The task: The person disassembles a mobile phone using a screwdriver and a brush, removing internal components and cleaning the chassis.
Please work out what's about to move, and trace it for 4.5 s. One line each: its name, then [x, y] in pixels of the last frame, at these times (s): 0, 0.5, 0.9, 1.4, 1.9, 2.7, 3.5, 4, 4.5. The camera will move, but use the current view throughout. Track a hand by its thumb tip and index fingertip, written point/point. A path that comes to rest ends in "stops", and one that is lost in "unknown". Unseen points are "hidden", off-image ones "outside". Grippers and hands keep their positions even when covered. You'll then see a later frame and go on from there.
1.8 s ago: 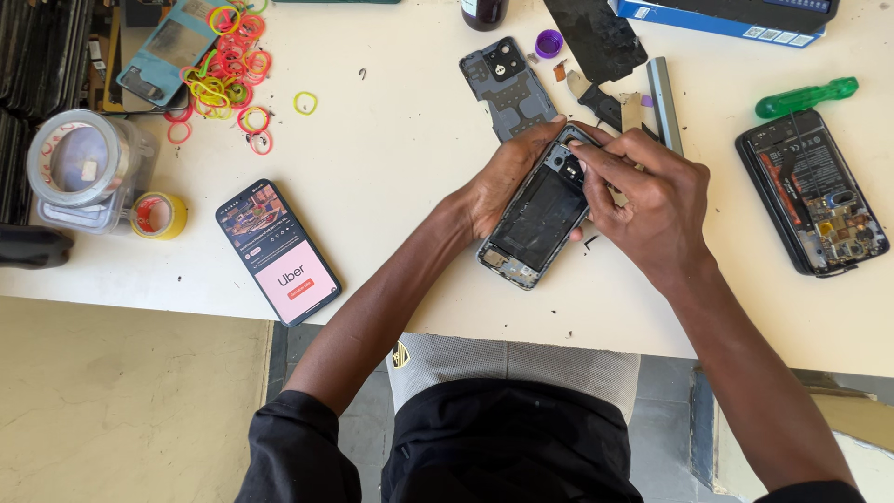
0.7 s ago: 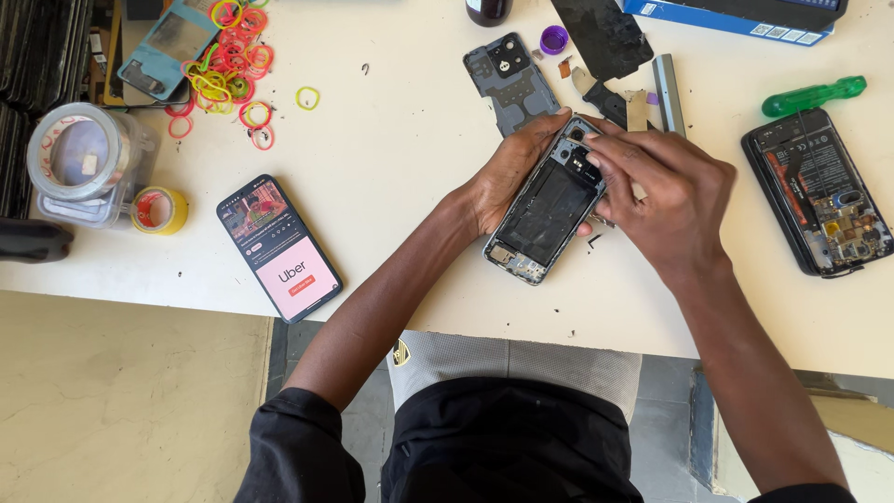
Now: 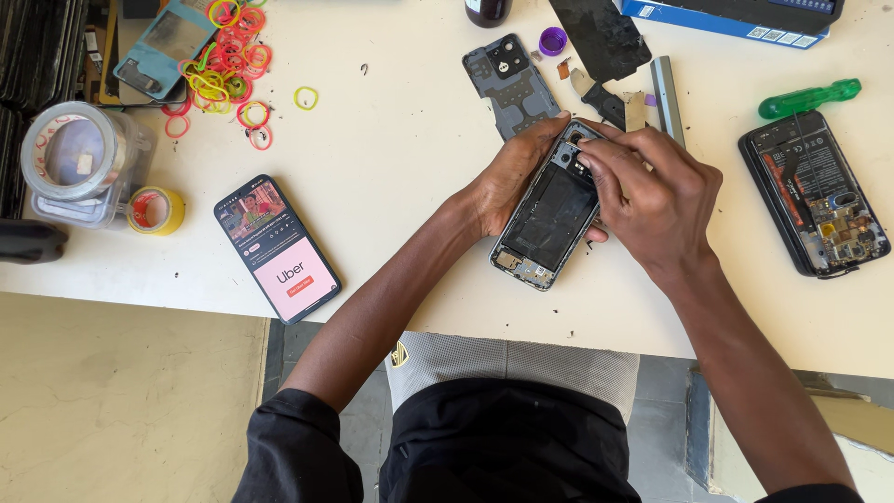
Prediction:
opened phone chassis: [555, 205] [551, 208] [551, 206] [553, 205] [548, 208] [547, 211] [549, 211] [555, 205] [566, 189]
left hand: [564, 114]/[612, 146] [565, 116]/[616, 141] [566, 113]/[606, 148] [560, 111]/[612, 137] [562, 114]/[608, 146] [568, 121]/[607, 151] [565, 114]/[609, 148] [562, 97]/[615, 141] [541, 83]/[621, 98]
right hand: [592, 157]/[591, 145] [594, 159]/[590, 145] [593, 154]/[593, 140] [597, 154]/[593, 138] [597, 160]/[590, 143] [594, 169]/[583, 156] [595, 162]/[582, 149] [622, 135]/[613, 115] [644, 122]/[633, 127]

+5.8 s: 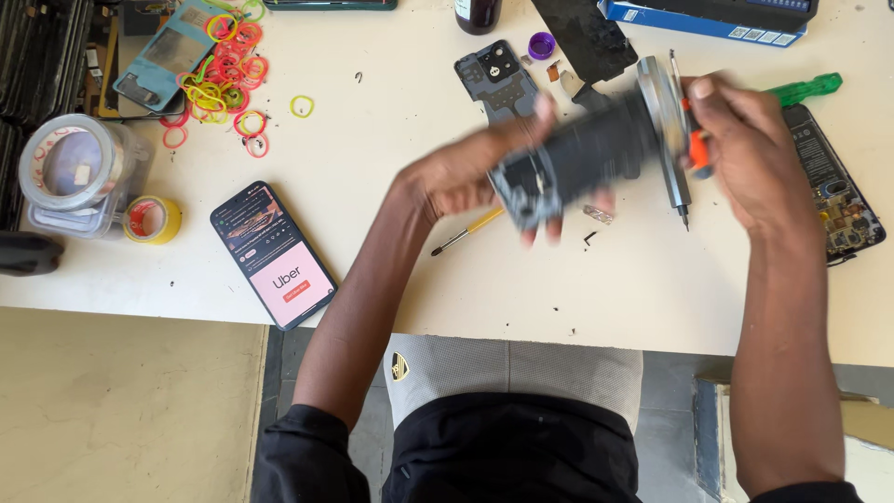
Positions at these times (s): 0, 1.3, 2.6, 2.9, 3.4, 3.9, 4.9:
opened phone chassis: [580, 156] [520, 80] [509, 122] stops
orange-handled screwdriver: [693, 134] [566, 248] [566, 248] [566, 248] [566, 248] [566, 248] hidden
yellow-handled brush: [478, 225] [755, 128] [636, 245] [627, 244] [623, 250] [623, 249] [604, 264]
left hand: [538, 105]/[604, 144] [461, 74]/[540, 39] [436, 82]/[542, 54] [436, 84]/[539, 59] [437, 89]/[535, 62] stops
right hand: [669, 112]/[655, 102] [641, 154]/[658, 133] [546, 230]/[547, 223] [542, 230]/[542, 223] [535, 229]/[535, 222] [538, 227]/[539, 222] [526, 223]/[526, 219]

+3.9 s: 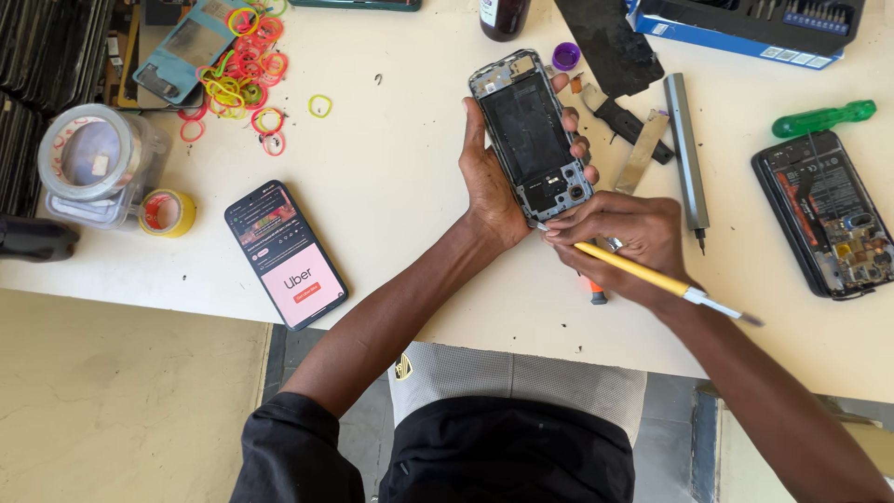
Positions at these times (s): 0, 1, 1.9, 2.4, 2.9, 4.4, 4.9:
opened phone chassis: [529, 138] [527, 138] [540, 148] [547, 149] [546, 154] [546, 165] [553, 167]
yellow-handled brush: [645, 272] [624, 287] [606, 289] [594, 303] [613, 282] [631, 284] [643, 277]
left hand: [458, 101]/[560, 77] [453, 105]/[554, 77] [473, 116]/[576, 93] [481, 118]/[584, 108] [481, 111]/[587, 111] [479, 119]/[582, 108] [486, 108]/[591, 111]
right hand: [556, 241]/[557, 236] [544, 236]/[544, 234] [542, 232]/[537, 225] [540, 226]/[535, 226] [543, 225]/[545, 215] [545, 229]/[550, 231] [550, 229]/[555, 229]

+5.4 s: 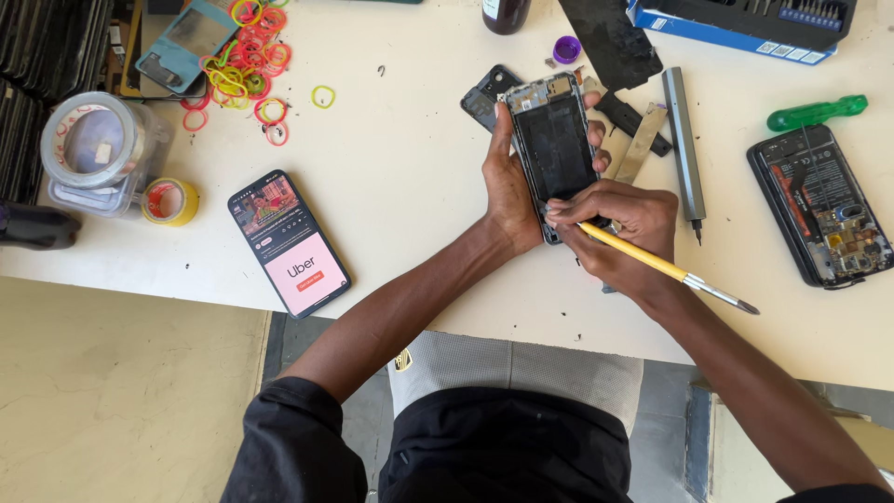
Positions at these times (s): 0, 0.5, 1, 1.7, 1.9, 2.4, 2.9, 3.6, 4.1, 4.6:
opened phone chassis: [555, 155] [554, 155] [549, 154] [549, 151] [555, 146] [533, 127] [558, 118] [590, 223] [569, 176] [570, 181]
yellow-handled brush: [647, 258] [638, 259] [622, 273] [617, 269] [699, 218] [682, 148] [613, 250] stops
left hand: [491, 97]/[592, 98] [491, 100]/[592, 96] [486, 105]/[590, 99] [481, 104]/[582, 89] [481, 99]/[586, 84] [456, 94]/[555, 63] [476, 95]/[541, 46] [573, 104]/[656, 151] [522, 82]/[605, 74] [539, 87]/[611, 87]
right hand: [552, 213]/[557, 213] [550, 209]/[558, 209] [544, 211]/[547, 212] [542, 206]/[544, 199] [605, 166]/[610, 169] [619, 192]/[672, 216] [667, 120]/[669, 139] [637, 130]/[620, 118] [639, 119]/[623, 116] [613, 139]/[610, 131]

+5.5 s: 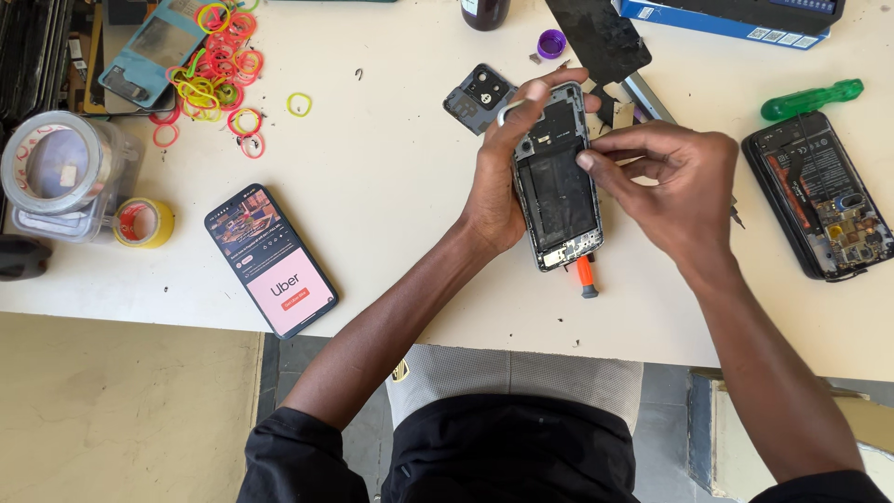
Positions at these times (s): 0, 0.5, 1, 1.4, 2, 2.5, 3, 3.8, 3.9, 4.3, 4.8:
opened phone chassis: [556, 179] [576, 189] [572, 183] [571, 176] [573, 172] [561, 169] [558, 168] [549, 169] [549, 168] [559, 170] [569, 177]
orange-handled screwdriver: [585, 272] [462, 209] [420, 266] stops
left hand: [534, 95]/[578, 74] [577, 185]/[584, 91] [591, 133]/[588, 81] [571, 124]/[589, 135] [563, 102]/[611, 138] [537, 99]/[596, 117] [535, 98]/[592, 109] [525, 98]/[585, 100] [524, 98]/[587, 100] [532, 102]/[592, 116] [553, 114]/[600, 134]
right hand: [593, 157]/[595, 141] [610, 164]/[608, 151] [599, 162]/[606, 152] [609, 159]/[609, 153] [630, 139]/[621, 152] [638, 134]/[629, 145] [659, 121]/[644, 133] [693, 124]/[678, 129] [696, 126]/[680, 143] [607, 140]/[606, 128] [606, 155]/[605, 150]

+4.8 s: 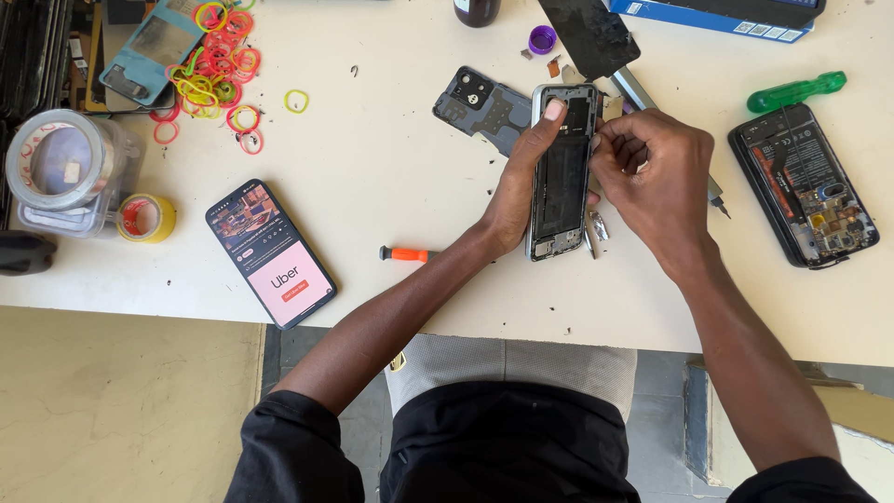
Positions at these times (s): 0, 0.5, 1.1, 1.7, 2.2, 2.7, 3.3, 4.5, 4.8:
opened phone chassis: [563, 172] [562, 171] [556, 171] [550, 167] stops
left hand: [546, 110]/[594, 130] [543, 105]/[594, 138] [535, 101]/[589, 125] [508, 94]/[587, 115] [508, 90]/[581, 123] [510, 95]/[583, 125] [506, 89]/[579, 109] [505, 87]/[577, 96] [503, 87]/[584, 96]
right hand: [600, 151]/[599, 146] [596, 154]/[601, 155] [613, 142]/[608, 150] [592, 158]/[592, 141] [587, 183]/[587, 163] [586, 181]/[592, 162] [585, 179]/[598, 160] [596, 154]/[603, 153] [593, 156]/[601, 152]

